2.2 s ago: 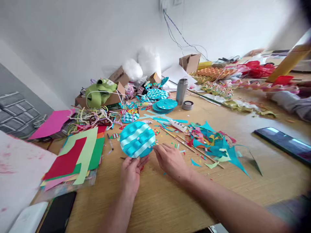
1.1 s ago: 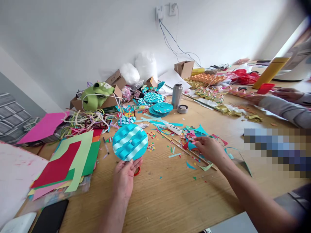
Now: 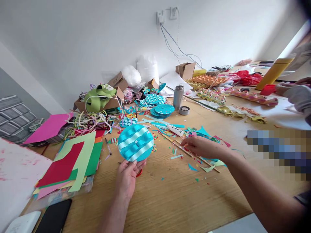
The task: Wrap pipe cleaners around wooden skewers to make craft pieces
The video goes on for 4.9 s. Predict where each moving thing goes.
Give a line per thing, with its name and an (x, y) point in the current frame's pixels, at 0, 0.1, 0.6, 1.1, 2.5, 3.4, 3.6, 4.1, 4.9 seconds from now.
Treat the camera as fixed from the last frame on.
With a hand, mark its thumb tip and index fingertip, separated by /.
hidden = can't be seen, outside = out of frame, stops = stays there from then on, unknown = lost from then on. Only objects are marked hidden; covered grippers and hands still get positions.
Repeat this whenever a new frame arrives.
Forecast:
teal paper disc with wavy strips: (136, 142) (137, 142) (138, 142) (141, 143) stops
left hand: (139, 159)/(137, 152) (139, 160)/(138, 151) (141, 160)/(139, 152) (142, 160)/(141, 157) stops
right hand: (187, 147)/(180, 148) (191, 147)/(179, 142) (188, 162)/(186, 165) (161, 134)/(162, 139) (161, 139)/(160, 143) (162, 139)/(161, 144) (161, 139)/(161, 144) (160, 139)/(162, 144) (161, 141)/(161, 145)

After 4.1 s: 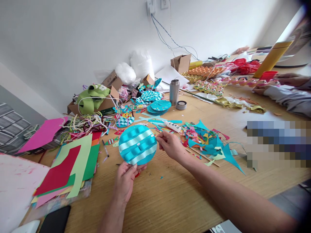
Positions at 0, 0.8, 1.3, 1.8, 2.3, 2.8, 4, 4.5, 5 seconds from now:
right hand: (156, 137)/(158, 143) (157, 140)/(158, 144) (157, 138)/(157, 142) (159, 140)/(158, 144) (159, 141)/(159, 144) (158, 142)/(158, 144) (158, 136)/(157, 138) (195, 134)/(192, 135) (208, 138)/(200, 134)

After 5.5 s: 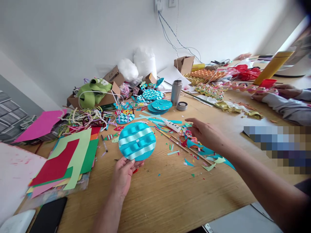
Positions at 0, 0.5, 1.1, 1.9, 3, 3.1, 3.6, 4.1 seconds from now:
teal paper disc with wavy strips: (137, 141) (138, 141) (141, 143) stops
left hand: (138, 158)/(137, 155) (139, 158)/(138, 154) (141, 159)/(141, 156) (142, 159)/(141, 153) (144, 160)/(144, 155) (143, 160)/(144, 155) (143, 159)/(143, 155) (142, 159)/(141, 153)
right hand: (190, 128)/(185, 121) (148, 144)/(147, 147) (153, 142)/(150, 145) (153, 143)/(150, 146) (153, 144)/(151, 149) stops

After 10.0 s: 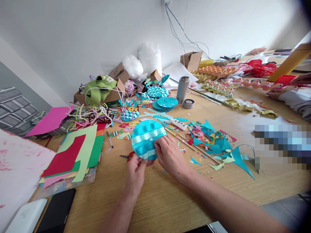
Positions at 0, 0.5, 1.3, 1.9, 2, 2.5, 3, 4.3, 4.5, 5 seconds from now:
teal paper disc with wavy strips: (149, 140) (149, 140) (149, 140) (149, 140) (149, 140) (148, 140) (149, 140) (147, 138) (143, 138) (136, 136)
right hand: (156, 144)/(155, 148) (157, 144)/(155, 148) (158, 144)/(156, 148) (158, 144)/(156, 148) (159, 144)/(156, 147) (160, 142)/(154, 138) (155, 143)/(154, 142) (164, 136)/(163, 139) (187, 130)/(186, 133) (215, 130)/(214, 135)

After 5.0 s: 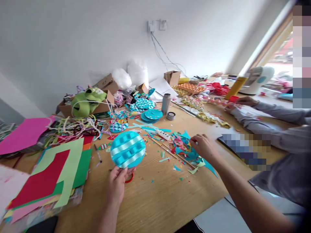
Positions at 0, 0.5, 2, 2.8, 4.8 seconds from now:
teal paper disc with wavy strips: (128, 150) (125, 149) (113, 144) (124, 146) hidden
left hand: (130, 165)/(130, 161) (127, 164)/(127, 159) (110, 160)/(112, 155) (122, 160)/(124, 158) (122, 162)/(126, 159)
right hand: (192, 140)/(192, 145) (189, 137)/(187, 141) (144, 138)/(143, 134) (137, 136)/(141, 144) unknown

